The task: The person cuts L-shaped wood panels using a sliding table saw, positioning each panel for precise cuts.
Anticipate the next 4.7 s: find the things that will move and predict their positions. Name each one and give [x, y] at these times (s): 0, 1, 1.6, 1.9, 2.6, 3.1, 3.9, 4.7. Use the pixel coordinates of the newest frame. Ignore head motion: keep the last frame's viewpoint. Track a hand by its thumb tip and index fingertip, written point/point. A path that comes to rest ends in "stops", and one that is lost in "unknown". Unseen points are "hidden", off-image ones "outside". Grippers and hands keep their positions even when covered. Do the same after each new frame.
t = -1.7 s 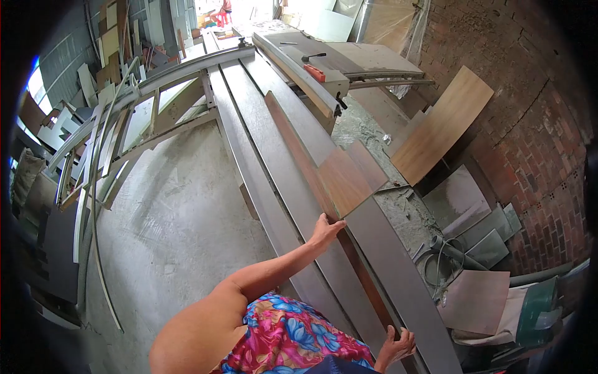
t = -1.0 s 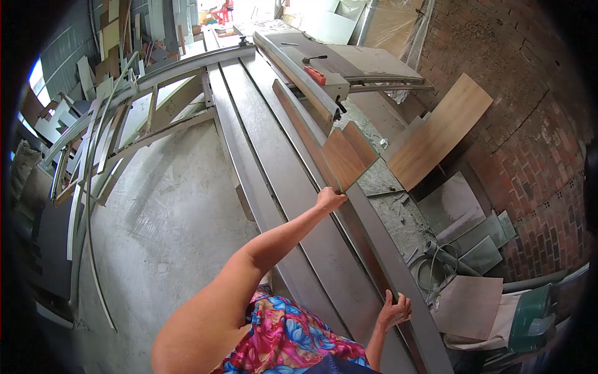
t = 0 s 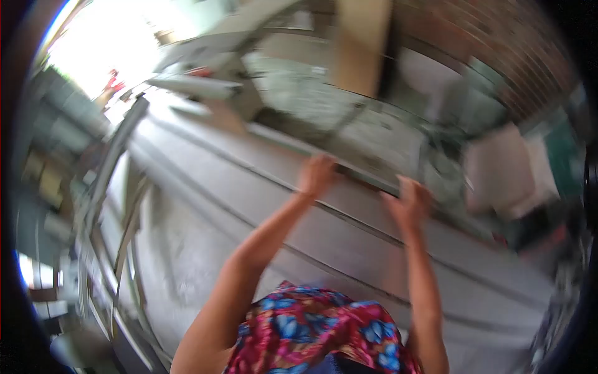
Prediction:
L-shaped brown wood panel: [304, 150] [294, 143] [267, 130] [256, 126] [253, 128] [253, 127] [244, 126] [219, 114]
metal sliding saw table: [313, 229] [313, 229] [313, 229] [313, 229] [243, 184] [234, 180] [224, 176] [205, 162]
left hand: [339, 177]/[332, 163] [306, 160]/[301, 146] [279, 144]/[276, 130] [261, 139]/[255, 122] [209, 198]/[186, 202] [210, 198]/[192, 215] [203, 195]/[185, 210] [182, 177]/[167, 192]
right hand: [388, 196]/[402, 177] [452, 233]/[459, 227] [446, 225]/[456, 221] [424, 213]/[437, 211] [400, 202]/[411, 197] [398, 200]/[409, 195] [384, 194]/[396, 189] [342, 168]/[353, 163]

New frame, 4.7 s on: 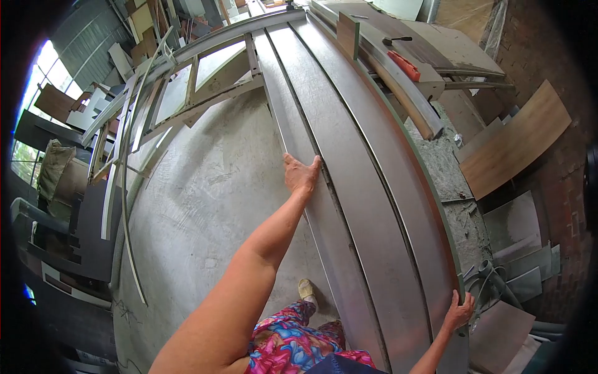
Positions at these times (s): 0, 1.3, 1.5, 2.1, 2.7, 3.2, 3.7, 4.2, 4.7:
L-shaped brown wood panel: [400, 131] [369, 76] [365, 71] [350, 53] [345, 47] [340, 42] [338, 40] [331, 35] [322, 29]
metal sliding saw table: [355, 168] [322, 99] [319, 94] [310, 78] [305, 73] [297, 65] [300, 66] [295, 59] [276, 24]
left hand: [317, 159]/[283, 156] [292, 90]/[267, 90] [289, 82]/[264, 82] [281, 63]/[259, 65] [278, 54]/[258, 55] [277, 52]/[258, 53] [279, 53]/[259, 54] [276, 52]/[259, 45] [290, 27]/[287, 22]
right hand: [457, 292]/[466, 295] [430, 181]/[442, 184] [423, 166]/[434, 169] [400, 124]/[412, 125] [385, 99]/[396, 99] [378, 88]/[387, 87] [377, 87]/[386, 86] [367, 78]/[375, 76] [351, 61]/[358, 59]

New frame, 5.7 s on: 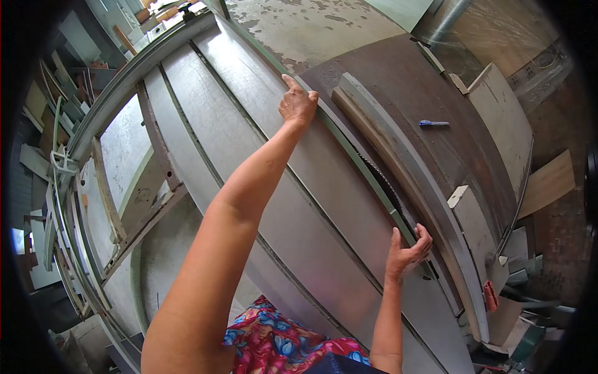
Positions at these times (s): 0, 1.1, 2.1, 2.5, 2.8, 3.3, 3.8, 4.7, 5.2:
L-shaped brown wood panel: [333, 126] [290, 76] [267, 59] [271, 63] [281, 82] [289, 199] [345, 355] outside [430, 359]
left hand: [313, 93]/[282, 77] [275, 53]/[248, 44] [263, 43]/[240, 47] [270, 44]/[244, 46] [312, 94]/[284, 84] [335, 294]/[337, 267] outside/[378, 370] outside/[379, 367] [437, 353]/[435, 350]
right hand: [398, 227]/[419, 226] [313, 108]/[316, 92] [272, 63]/[280, 62] [279, 73]/[282, 78] [342, 171]/[341, 169] [358, 362]/[361, 348] outside outside outside

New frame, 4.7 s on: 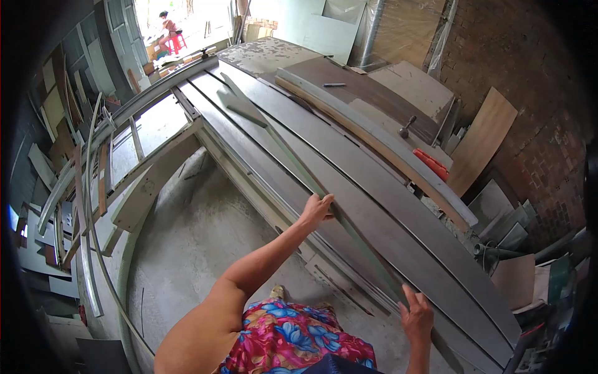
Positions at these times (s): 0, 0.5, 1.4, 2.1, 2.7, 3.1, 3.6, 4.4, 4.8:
L-shaped brown wood panel: [313, 185] [388, 200] [384, 190] [379, 184] [382, 183] [385, 187] [406, 204] [445, 243] [455, 252]
metal sliding saw table: [322, 173] [322, 173] [358, 213] [356, 213] [356, 213] [362, 219] [379, 235] [416, 268] [434, 284]
left hand: [334, 194]/[330, 199] [401, 208]/[401, 213] [323, 216]/[295, 222] [315, 214]/[302, 232] [314, 215]/[303, 232] [320, 221]/[308, 238] [343, 242]/[328, 256] [391, 284]/[372, 294] [413, 302]/[394, 310]
right hand: [400, 308]/[408, 287] [451, 288]/[459, 269] [464, 287]/[470, 275] [465, 272]/[472, 261] [466, 270]/[473, 261] [469, 273]/[476, 264] [478, 284]/[485, 276] [494, 305]/[500, 297] [501, 312]/[506, 305]

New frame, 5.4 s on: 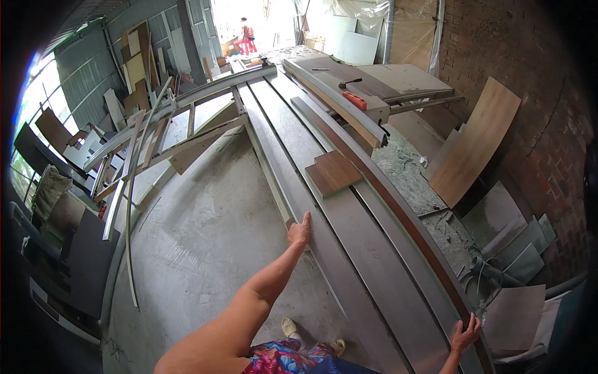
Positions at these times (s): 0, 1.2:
L-shaped brown wood panel: [383, 194] [422, 248]
metal sliding saw table: [350, 220] [391, 280]
left hand: [309, 213]/[298, 228] [347, 283]/[330, 292]
right hand: [462, 322]/[474, 314] [481, 365]/[492, 357]

